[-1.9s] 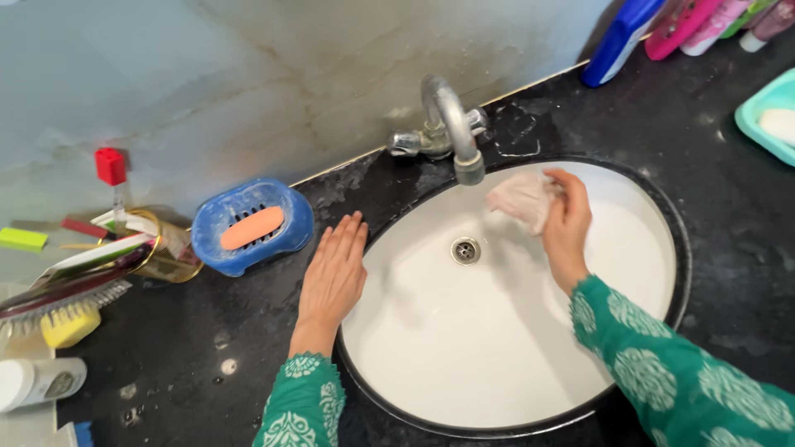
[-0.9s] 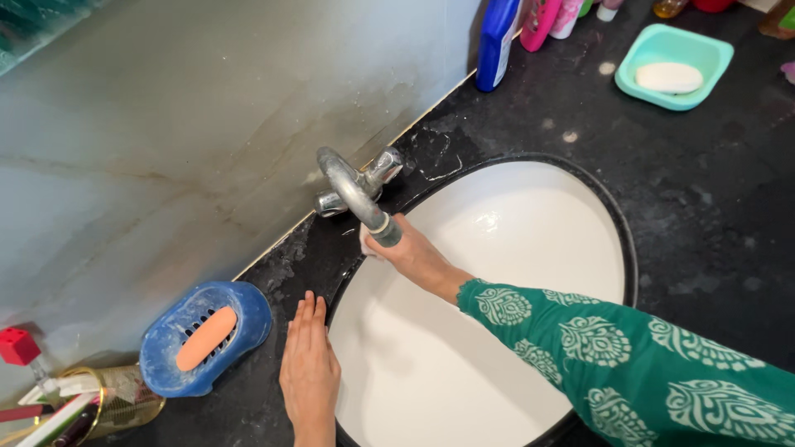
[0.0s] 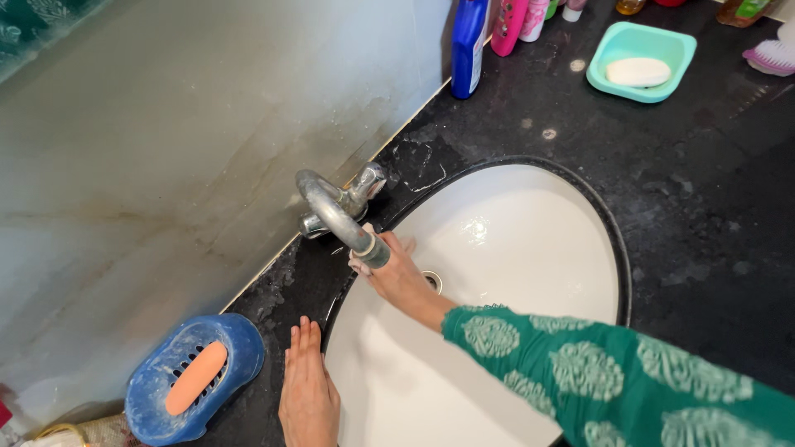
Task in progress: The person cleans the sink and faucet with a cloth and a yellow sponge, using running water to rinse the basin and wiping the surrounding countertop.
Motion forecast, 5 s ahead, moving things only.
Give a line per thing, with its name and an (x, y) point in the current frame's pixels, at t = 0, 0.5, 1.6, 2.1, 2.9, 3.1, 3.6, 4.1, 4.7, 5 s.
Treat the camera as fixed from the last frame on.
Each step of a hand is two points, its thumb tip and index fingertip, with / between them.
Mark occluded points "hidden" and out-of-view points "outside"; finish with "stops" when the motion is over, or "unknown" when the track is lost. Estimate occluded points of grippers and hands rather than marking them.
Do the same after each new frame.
small whitish cloth: (361, 261) (349, 304) (364, 273) (371, 290) (368, 276) (356, 309) (364, 270) (385, 250) (346, 314) (370, 267)
right hand: (359, 273)/(355, 261) (353, 310)/(349, 288) (361, 272)/(363, 258) (359, 282)/(365, 273) (359, 263)/(370, 258) (349, 300)/(355, 289) (355, 260)/(364, 250) (381, 243)/(389, 235) (342, 306)/(340, 287) (368, 257)/(375, 249)

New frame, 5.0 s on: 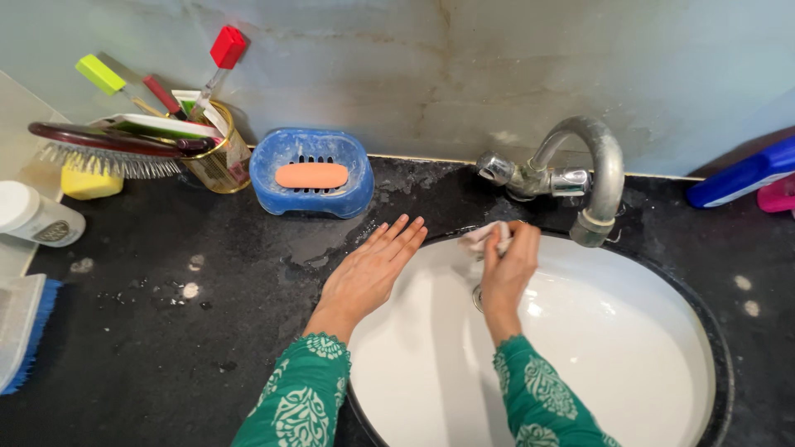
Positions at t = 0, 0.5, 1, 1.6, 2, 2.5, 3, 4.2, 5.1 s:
small whitish cloth: (487, 237) (464, 242) (373, 322) (403, 366) (522, 412) (514, 355) (517, 283) (527, 308) (509, 328)
chrome faucet knob: (570, 181) (570, 181) (570, 181) (570, 181) (570, 181) (567, 180) (587, 187) stops
left hand: (382, 264)/(421, 227) (384, 262)/(424, 225) (397, 267)/(429, 224) (419, 269)/(428, 224) (529, 388)/(528, 328) (507, 331)/(506, 323) (485, 246)/(503, 247) (535, 315)/(513, 314) (507, 282)/(476, 272)
right hand: (495, 229)/(505, 230) (470, 237)/(483, 229) (385, 296)/(384, 281) (418, 385)/(403, 361) (561, 319)/(536, 305) (569, 143)/(557, 185) (572, 195)/(575, 174) (541, 296)/(541, 285) (516, 286)/(477, 278)

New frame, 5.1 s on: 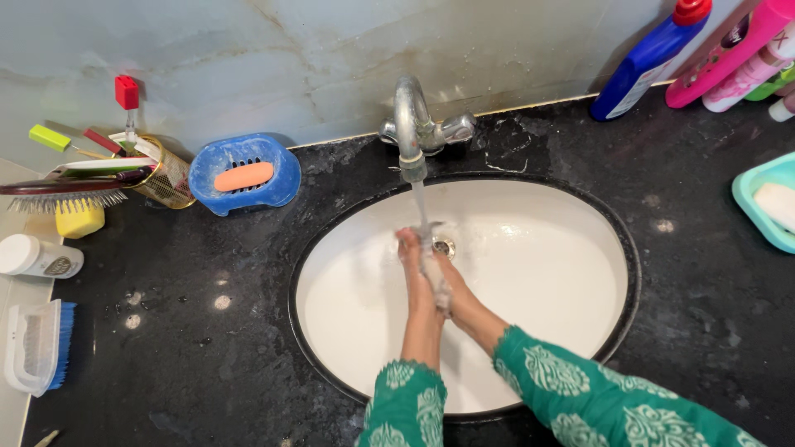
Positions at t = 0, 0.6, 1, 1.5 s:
small whitish cloth: (435, 276) (436, 275) (422, 257) (442, 262)
left hand: (415, 235)/(405, 233) (416, 255)/(429, 257) (440, 261)/(438, 251) (432, 238)/(426, 220)
right hand: (427, 237)/(405, 238) (418, 244)/(416, 243) (408, 241)/(407, 247) (405, 223)/(411, 232)

